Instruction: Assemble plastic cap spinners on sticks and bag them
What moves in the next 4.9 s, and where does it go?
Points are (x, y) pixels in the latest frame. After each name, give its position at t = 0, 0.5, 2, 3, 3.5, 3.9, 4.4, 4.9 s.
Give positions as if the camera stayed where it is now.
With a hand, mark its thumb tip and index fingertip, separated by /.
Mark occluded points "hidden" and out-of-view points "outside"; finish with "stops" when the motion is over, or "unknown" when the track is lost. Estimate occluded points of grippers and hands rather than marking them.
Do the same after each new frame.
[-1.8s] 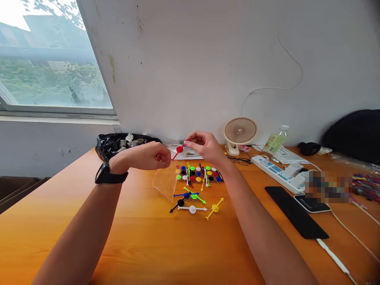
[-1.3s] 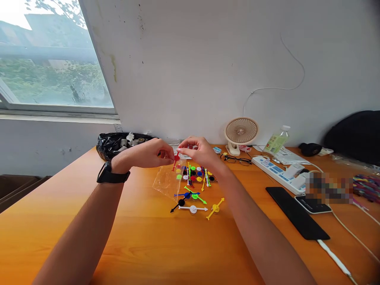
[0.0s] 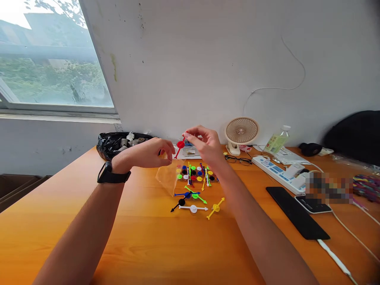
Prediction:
clear zip bag: (167, 178) (168, 178) (180, 168) (177, 176) (173, 175) (171, 170) (172, 160) (190, 156)
red arrow spinner: (180, 144) (181, 142) (193, 134) (184, 151) (182, 150) (180, 165) (167, 171) (193, 170)
left hand: (169, 161)/(170, 164) (168, 162)/(170, 165) (174, 159)/(174, 162) (175, 162)/(177, 164) (173, 160)/(175, 163) (173, 159)/(175, 161) (179, 143)/(181, 143) (180, 152)/(180, 134)
right hand: (184, 134)/(183, 138) (184, 134)/(182, 139) (198, 122)/(200, 127) (184, 143)/(184, 148) (183, 139)/(183, 143) (180, 153)/(183, 157) (185, 149)/(187, 151) (195, 148)/(193, 150)

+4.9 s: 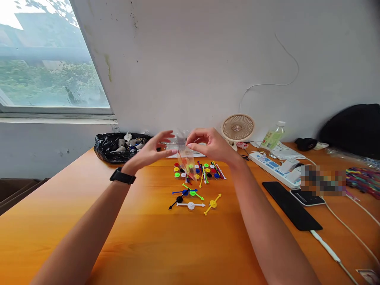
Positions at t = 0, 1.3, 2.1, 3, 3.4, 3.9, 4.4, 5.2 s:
clear zip bag: (185, 154) (162, 168) (166, 171) (146, 158) (159, 168) (166, 174) (168, 178) (165, 178)
red arrow spinner: (188, 168) (155, 173) (158, 174) (152, 169) (152, 173) hidden hidden hidden
blue arrow spinner: (185, 192) (183, 185) (178, 153) (145, 167) (156, 172) (158, 179) (161, 183) (159, 183)
green arrow spinner: (192, 192) (192, 192) (192, 192) (192, 192) (192, 192) (192, 193) (193, 196) (185, 176)
left hand: (176, 151)/(176, 133) (167, 175)/(165, 176) (169, 177)/(167, 175) (154, 163)/(156, 161) (164, 170)/(164, 171) (163, 169)/(163, 177) (164, 170)/(164, 179) (161, 167)/(161, 180)
right hand: (189, 147)/(188, 149) (193, 181)/(193, 180) (184, 148)/(182, 151) (189, 179)/(187, 178) (190, 183)/(188, 181) (190, 188)/(189, 184) (186, 190)/(186, 184) (183, 170)/(183, 167)

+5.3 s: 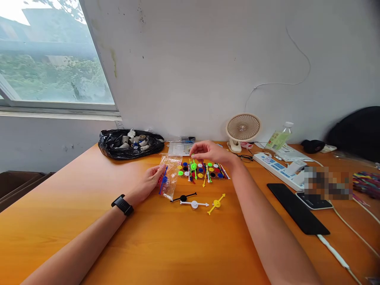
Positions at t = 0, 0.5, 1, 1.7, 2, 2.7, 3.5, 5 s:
clear zip bag: (169, 177) (171, 176) (173, 176) (170, 170) (176, 157) (166, 168) (150, 157) (171, 175)
red arrow spinner: hidden hidden hidden (158, 169) (169, 165) (159, 174) hidden hidden
blue arrow spinner: (164, 180) (166, 181) (167, 182) (166, 178) (175, 164) (165, 175) (147, 163) (163, 176)
green arrow spinner: (194, 165) (177, 149) (179, 157) (174, 180) (182, 167) (175, 177) (150, 164) (169, 174)
black arrow spinner: (183, 198) (183, 198) (183, 198) (183, 198) (183, 198) (183, 198) (183, 199) (174, 167)
left hand: (167, 166)/(165, 177) (172, 170)/(167, 176) (172, 172)/(167, 177) (166, 165)/(163, 170) (169, 168)/(172, 174) (175, 178)/(176, 169) (161, 163)/(158, 162) (176, 177)/(173, 173)
right hand: (191, 159)/(190, 157) (179, 145)/(180, 145) (179, 150)/(178, 150) (176, 163)/(174, 162) (182, 146)/(182, 148) (168, 159)/(162, 155) (179, 199)/(174, 194) (179, 146)/(177, 150)

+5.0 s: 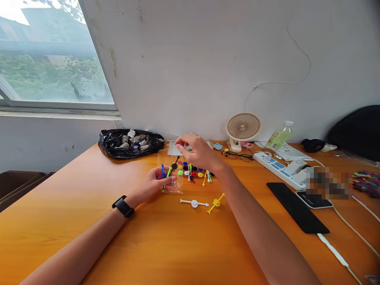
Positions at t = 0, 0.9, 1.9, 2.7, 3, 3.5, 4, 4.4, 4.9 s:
clear zip bag: (170, 174) (162, 173) (166, 177) (166, 176) (171, 182) (170, 180) stops
blue arrow spinner: (163, 176) (158, 170) (160, 173) (161, 174) (166, 179) (165, 177) (164, 178) (164, 177) (166, 180)
green arrow spinner: (169, 173) (162, 172) (166, 175) (166, 177) (171, 183) stops
black arrow spinner: (174, 166) (159, 169) hidden (161, 171) (166, 176) (164, 175) (165, 177) (165, 176) (172, 178)
white arrow spinner: (194, 203) (195, 204) (170, 152) (173, 182) (177, 187) stops
yellow arrow spinner: (216, 203) (216, 203) (216, 203) (220, 207) (226, 201) (211, 192) (177, 161) (176, 162) (179, 170)
left hand: (176, 176)/(173, 172) (172, 176)/(169, 166) (176, 178)/(172, 172) (177, 182)/(174, 171) (180, 187)/(178, 176) stops
right hand: (179, 146)/(177, 149) (190, 202)/(189, 194) (173, 147)/(170, 150) (225, 216)/(216, 214) (222, 200)/(221, 203) (221, 190)/(222, 196) (190, 159)/(184, 160) (188, 161)/(185, 164) (185, 163)/(185, 167)

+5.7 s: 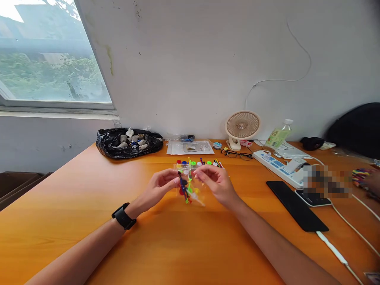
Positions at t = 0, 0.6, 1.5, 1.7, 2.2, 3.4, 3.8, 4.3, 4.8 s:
clear zip bag: (190, 186) (192, 189) (189, 185) (187, 192) (188, 190) (195, 187) (196, 189) (181, 203) (185, 202)
red arrow spinner: (182, 191) (189, 198) hidden hidden (182, 192) (188, 193) (190, 194) hidden hidden
blue arrow spinner: (183, 185) (185, 191) (185, 188) (185, 196) hidden (189, 193) (193, 195) (176, 205) (179, 204)
green arrow spinner: (189, 188) (192, 192) (193, 190) (192, 197) (190, 195) (197, 194) (200, 196) (183, 209) (187, 208)
black arrow spinner: (183, 182) (184, 183) (186, 184) (183, 190) (183, 187) (189, 186) (191, 189) (176, 198) (179, 197)
white arrow spinner: (194, 196) (194, 196) (194, 196) (193, 204) (191, 201) (197, 202) (200, 204) (183, 217) (187, 216)
yellow arrow spinner: (195, 190) (199, 192) (196, 197) (196, 198) (194, 197) (202, 196) (205, 197) (189, 212) (192, 211)
left hand: (181, 181)/(185, 176) (189, 205)/(193, 185) (186, 192)/(187, 187) (186, 190)/(188, 186) (177, 177)/(177, 176) (188, 201)/(188, 195) (188, 210)/(188, 196) (178, 179)/(179, 177) (175, 179)/(178, 180)
right hand: (195, 173)/(193, 178) (199, 169)/(195, 175) (198, 171)/(196, 173) (197, 171)/(197, 173) (198, 172)/(198, 173) (204, 164)/(203, 168) (206, 163)/(204, 167) (191, 181)/(190, 177) (195, 179)/(193, 182)

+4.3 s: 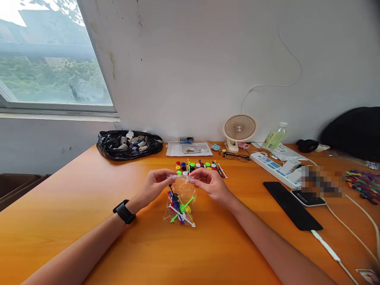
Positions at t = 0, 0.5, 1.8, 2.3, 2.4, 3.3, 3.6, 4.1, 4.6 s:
blue arrow spinner: (175, 204) (179, 203) (181, 207) (179, 203) (179, 203) (180, 201) (181, 203) (179, 200) (179, 196)
green arrow spinner: (182, 208) (186, 207) (188, 210) (186, 206) (186, 206) (186, 202) (187, 206) (185, 203) (185, 199)
white arrow spinner: (182, 216) (186, 215) (189, 218) (186, 214) (186, 214) (186, 210) (187, 215) (186, 210) (186, 206)
yellow arrow spinner: (188, 210) (191, 208) (193, 210) (191, 207) (191, 207) (190, 204) (192, 208) (191, 204) (190, 199)
right hand: (190, 181)/(189, 177) (194, 179)/(192, 182) (188, 184)/(189, 186) (190, 181)/(190, 183) (190, 181)/(190, 183) (191, 179)/(191, 177) (188, 182)/(188, 183) (191, 179)/(191, 178) (190, 179)/(190, 176)

